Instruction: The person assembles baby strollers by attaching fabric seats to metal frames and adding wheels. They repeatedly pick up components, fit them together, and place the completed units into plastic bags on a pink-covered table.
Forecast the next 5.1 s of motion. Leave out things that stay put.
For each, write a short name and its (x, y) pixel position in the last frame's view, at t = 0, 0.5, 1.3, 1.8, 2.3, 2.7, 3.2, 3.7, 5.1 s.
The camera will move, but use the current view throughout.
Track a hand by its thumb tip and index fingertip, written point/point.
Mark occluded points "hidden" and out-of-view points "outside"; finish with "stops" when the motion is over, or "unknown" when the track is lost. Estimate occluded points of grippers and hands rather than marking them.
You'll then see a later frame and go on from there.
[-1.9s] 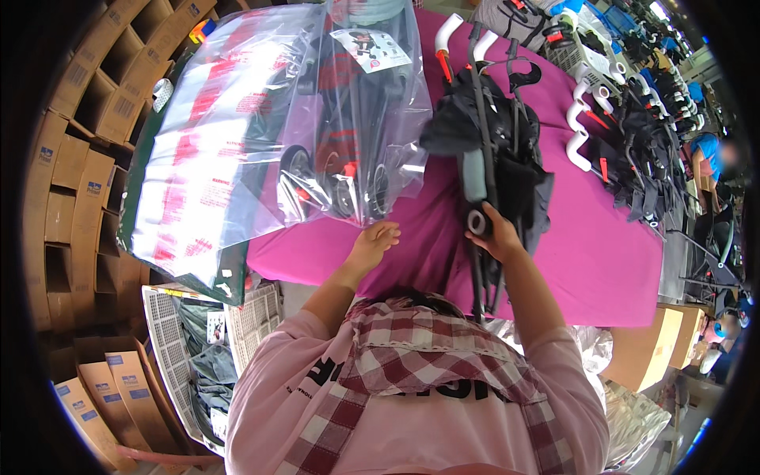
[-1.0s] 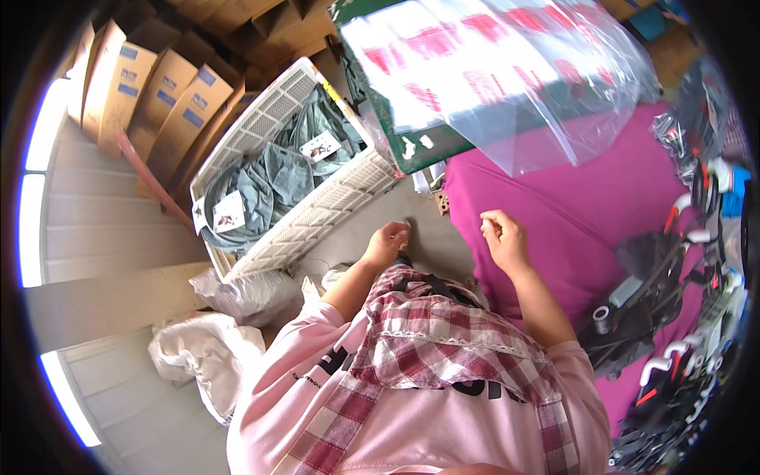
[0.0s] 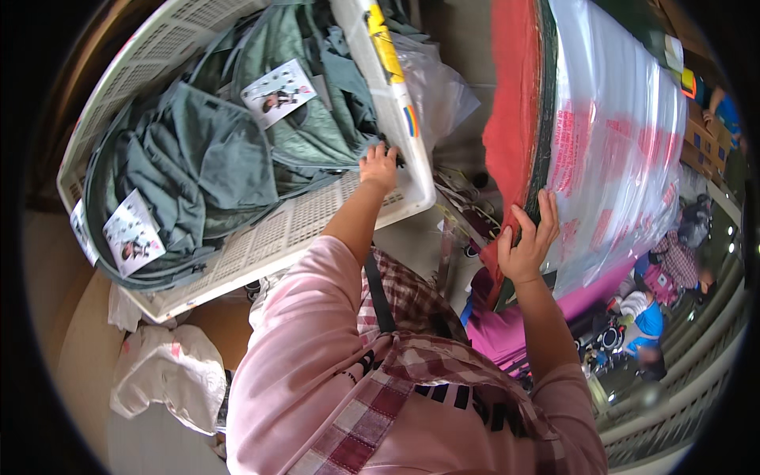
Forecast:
gray-green fabric stroller canopy: (303, 101) (313, 110) (609, 393) (564, 362) (567, 368) (592, 328) (547, 280) (498, 269) (528, 286)
left hand: (387, 170)/(392, 150) (387, 180)/(379, 176) (558, 421)/(571, 416) (545, 388)/(563, 388) (558, 372)/(566, 364) (589, 402)/(596, 397) (576, 299)/(568, 279) (517, 274)/(520, 265) (530, 307)/(536, 299)
right hand: (513, 225)/(517, 203) (509, 223)/(511, 204) (567, 345)/(579, 318) (536, 372)/(532, 357) (547, 386)/(558, 388) (520, 372)/(534, 362) (592, 409)/(595, 407) (511, 365)/(512, 342) (547, 361)/(559, 357)

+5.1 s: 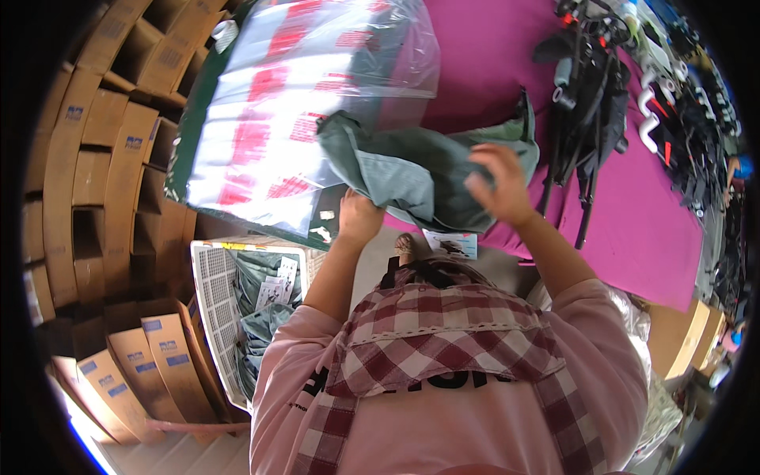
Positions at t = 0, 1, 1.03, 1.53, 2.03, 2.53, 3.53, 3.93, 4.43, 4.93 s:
gray-green fabric stroller canopy: (427, 172) (449, 149) (455, 145) (469, 134) (459, 140) (420, 171) (634, 147) (643, 109) (608, 63) (618, 64)
left hand: (385, 201)/(380, 192) (467, 204)/(468, 184) (472, 211)/(473, 190) (426, 205)/(413, 186) (386, 201)/(365, 205) (334, 214)/(327, 190) (577, 127)/(560, 76) (600, 103)/(587, 69) (583, 41)/(572, 31) (591, 77)/(586, 66)
right hand: (474, 185)/(477, 162) (526, 192)/(538, 175) (526, 187)/(536, 172) (530, 83)/(536, 75) (493, 155)/(495, 134) (526, 173)/(494, 173) (637, 158)/(652, 149) (646, 128)/(643, 113) (629, 60)/(625, 54) (632, 150)/(628, 146)

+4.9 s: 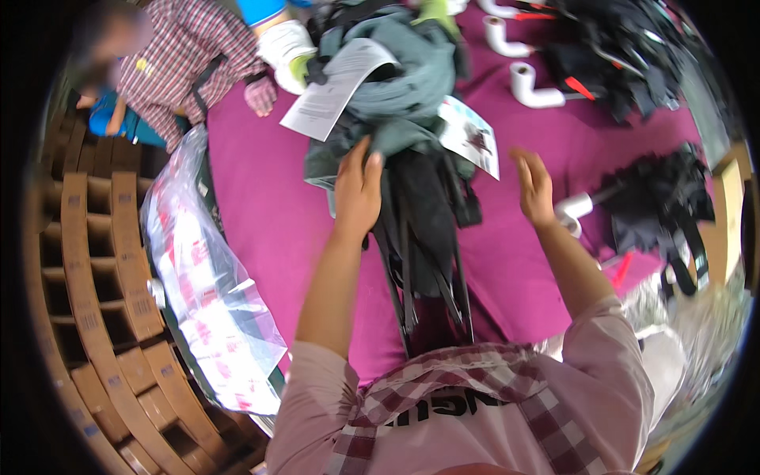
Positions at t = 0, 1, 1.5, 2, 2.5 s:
left hand: (374, 156)/(364, 137) (568, 361)/(574, 353) (586, 302)/(604, 287) (585, 299)/(592, 290) (580, 320)/(591, 309)
right hand: (520, 163)/(514, 157) (588, 350)/(587, 347) (594, 339)/(602, 334) (574, 357)/(581, 342) (589, 361)/(593, 346)

